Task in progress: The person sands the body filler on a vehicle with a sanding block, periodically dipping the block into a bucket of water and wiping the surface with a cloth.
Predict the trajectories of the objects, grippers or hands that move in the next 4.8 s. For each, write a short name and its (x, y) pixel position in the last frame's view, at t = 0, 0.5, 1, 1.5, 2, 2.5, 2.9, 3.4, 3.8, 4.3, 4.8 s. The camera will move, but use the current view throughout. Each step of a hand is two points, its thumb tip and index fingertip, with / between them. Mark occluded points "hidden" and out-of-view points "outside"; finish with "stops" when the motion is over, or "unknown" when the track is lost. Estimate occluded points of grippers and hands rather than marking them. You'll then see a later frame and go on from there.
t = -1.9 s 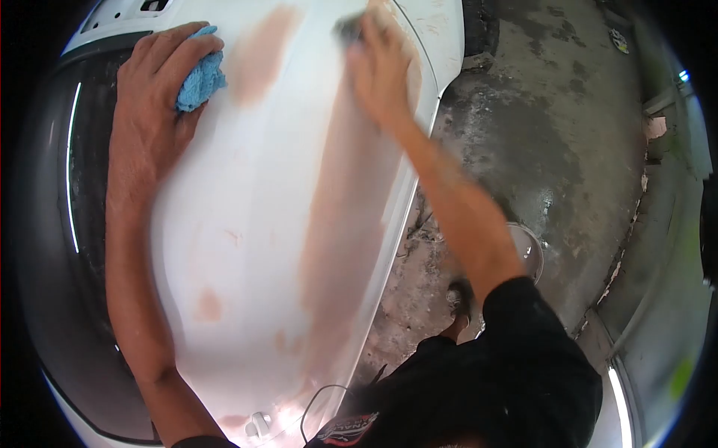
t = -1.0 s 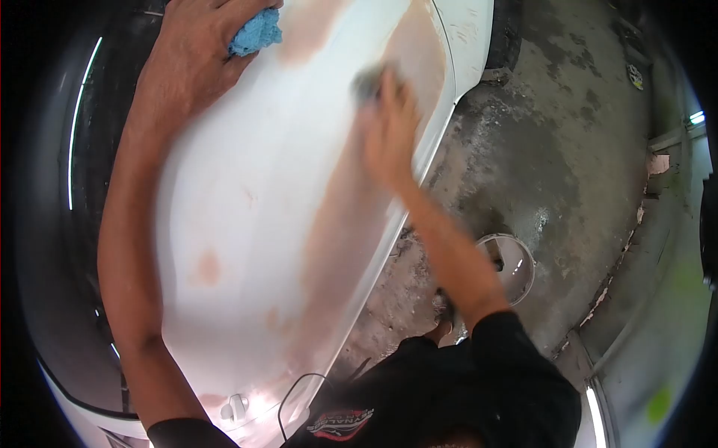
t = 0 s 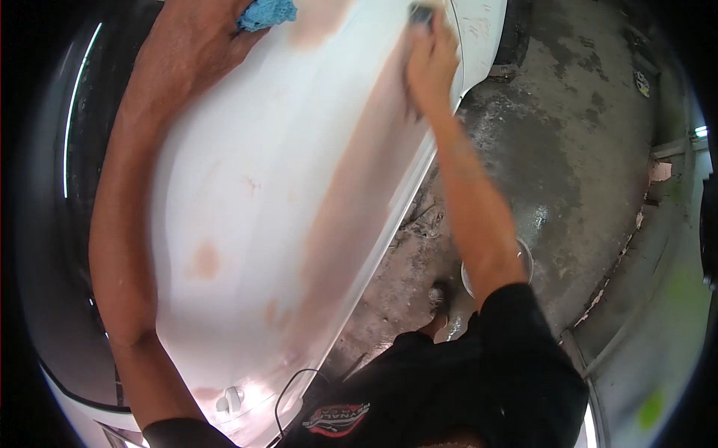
blue cloth: (267, 12) (268, 10) (268, 8) (366, 19) (297, 315) (388, 352) (441, 418) (466, 441) (523, 413) (543, 404) (547, 402)
sanding block wrapped in sandpaper: (421, 31) (424, 31) (432, 25) (499, 187) (555, 258) (532, 292) (454, 409) (462, 418) (533, 377) (556, 356) (556, 348)
left hand: (257, 12)/outside (263, 13)/outside (263, 13)/outside (343, 20)/outside (322, 322)/(320, 317) (400, 355)/(391, 343) (453, 433)/(446, 405) (464, 447)/(467, 429) (522, 419)/(524, 396) (552, 398)/(556, 373) (563, 399)/(552, 364)
right hand: (411, 44)/(431, 22) (413, 48)/(431, 19) (422, 28)/(441, 9) (505, 162)/(500, 152) (558, 241)/(548, 240) (528, 276)/(518, 269) (430, 416)/(435, 382) (456, 426)/(451, 400) (538, 391)/(538, 356) (573, 361)/(577, 318) (568, 356)/(563, 335)

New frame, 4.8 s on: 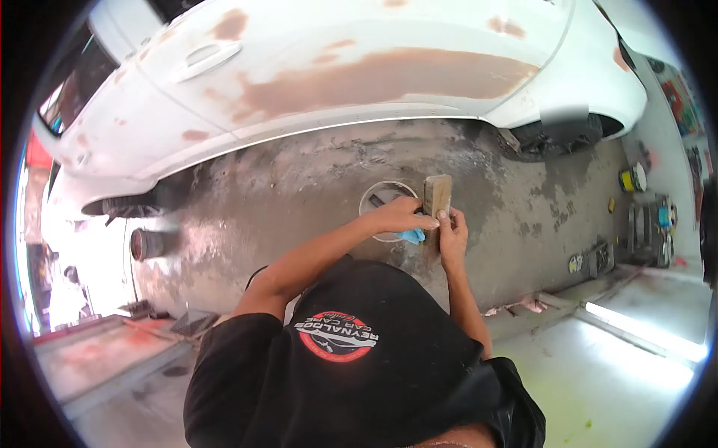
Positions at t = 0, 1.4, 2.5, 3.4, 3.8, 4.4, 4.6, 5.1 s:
blue cloth: (411, 235) (423, 232) (552, 318) (525, 346) (474, 126) (511, 176) (544, 170) (606, 113)
sanding block wrapped in sandpaper: (436, 207) (448, 212) (459, 264) (462, 267) (489, 281) (548, 282) (566, 268) (612, 185)
left hand: (432, 224)/(430, 210) (441, 218)/(443, 201) (481, 431)/(542, 414) (485, 435)/(543, 440) (467, 88)/(484, 106) (516, 158)/(517, 165) (549, 154)/(548, 161) (609, 103)/(606, 104)
right hand: (443, 213)/(442, 208) (445, 224)/(456, 195) (458, 262)/(466, 255) (460, 264)/(465, 258) (490, 280)/(494, 277) (553, 279)/(548, 280) (570, 266)/(566, 266) (616, 182)/(613, 176)

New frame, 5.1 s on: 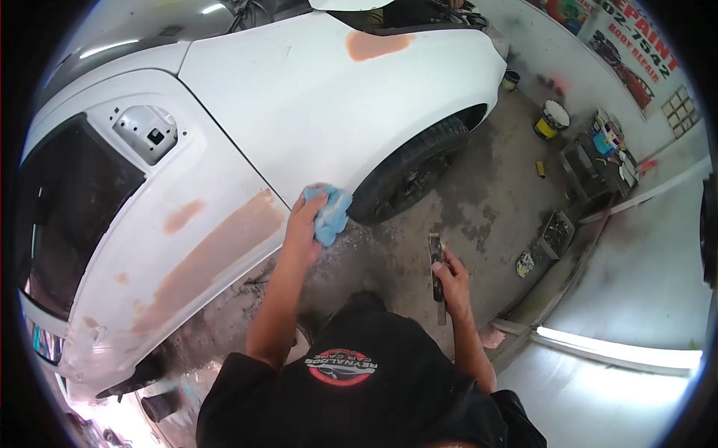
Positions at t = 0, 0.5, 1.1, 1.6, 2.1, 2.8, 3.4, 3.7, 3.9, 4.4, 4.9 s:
blue cloth: (329, 213) (319, 218) (343, 261) (358, 287) (355, 294) (352, 304) (362, 310) (369, 332) (365, 350) (340, 396) (310, 401)
sanding block wrapped in sandpaper: (436, 269) (426, 204) (461, 183) (458, 181) (444, 185) (460, 188) (464, 199) (443, 198) (426, 205) (376, 267) (311, 303)
left hand: (322, 195)/(329, 190) (308, 203)/(310, 200) (358, 347)/(344, 347) (368, 286)/(354, 288) (381, 347)/(368, 350) (366, 304)/(351, 303) (372, 310)/(358, 314) (380, 333)/(365, 338) (376, 349)/(362, 355) (347, 395)/(340, 399) (314, 398)/(312, 401)
right hand: (438, 265)/(441, 247) (426, 202)/(421, 184) (460, 184)/(453, 176) (460, 185)/(452, 175) (448, 191)/(438, 180) (462, 197)/(454, 184) (456, 198)/(448, 187) (440, 199)/(429, 187) (424, 208)/(412, 193) (368, 270)/(362, 255) (300, 307)/(298, 285)

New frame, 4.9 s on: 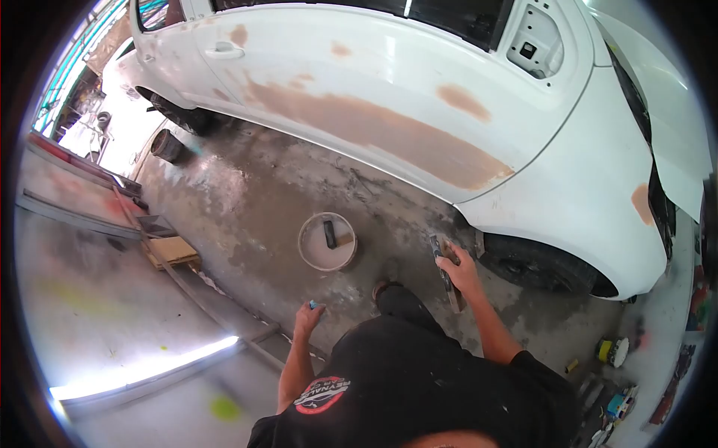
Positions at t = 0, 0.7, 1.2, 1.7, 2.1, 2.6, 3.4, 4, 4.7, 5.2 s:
blue cloth: (313, 305) (316, 222) (268, 199) (248, 218) (301, 166) (314, 44) (465, 138) (399, 129) (341, 235) (340, 229)
sanding block wrapped in sandpaper: (444, 267) (417, 215) (369, 225) (358, 262) (361, 306) (347, 296) (300, 290) (314, 279) (335, 250) (331, 254)
left hand: (322, 307)/(313, 305) (324, 228)/(319, 225) (274, 201)/(275, 204) (254, 207)/(256, 210) (305, 163)/(308, 148) (308, 65)/(320, 52) (460, 129)/(469, 130) (383, 145)/(389, 146) (337, 240)/(340, 235) (346, 247)/(349, 244)
right hand: (439, 261)/(449, 245) (411, 211)/(421, 198) (362, 218)/(381, 214) (350, 260)/(371, 260) (362, 297)/(376, 297) (347, 289)/(362, 294) (303, 288)/(313, 295) (318, 280)/(325, 280) (339, 249)/(339, 254) (334, 253)/(335, 256)

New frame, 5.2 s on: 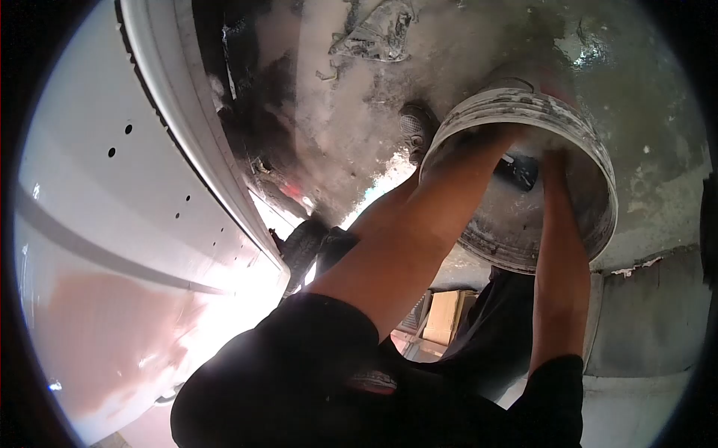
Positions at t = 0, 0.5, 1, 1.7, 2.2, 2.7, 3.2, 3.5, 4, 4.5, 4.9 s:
blue cloth: (472, 266) (391, 387) hidden (109, 387) hidden hidden hidden hidden hidden hidden hidden
sanding block wrapped in sandpaper: (553, 205) (556, 213) (582, 391) outside hidden (106, 415) hidden hidden hidden hidden hidden
left hand: (534, 105)/(526, 88) (373, 393)/(397, 375) unknown
right hand: (537, 134)/(544, 131) (560, 193)/(554, 182) (589, 415)/(611, 346) unknown

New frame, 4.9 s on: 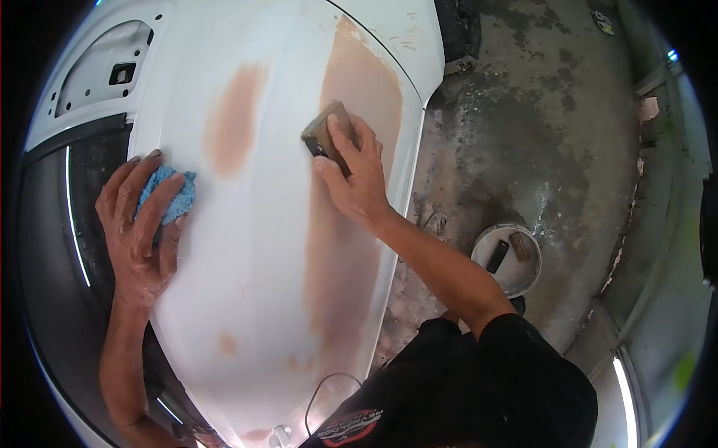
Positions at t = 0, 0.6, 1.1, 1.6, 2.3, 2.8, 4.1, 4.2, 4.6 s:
blue cloth: (168, 195) (168, 194) (165, 194) (163, 187) (156, 178) (159, 183) stops
sanding block wrapped in sandpaper: (332, 139) (345, 51) (348, 37) (359, 48) (342, 35) (341, 113) (325, 165) (332, 71) (343, 44)
right hand: (322, 142)/(332, 104) (330, 73)/(345, 41) (341, 62)/(348, 26) (356, 66)/(360, 33) (338, 61)/(338, 28) (332, 129)/(330, 90) (315, 178)/(307, 148) (322, 112)/(321, 77) (330, 81)/(336, 44)

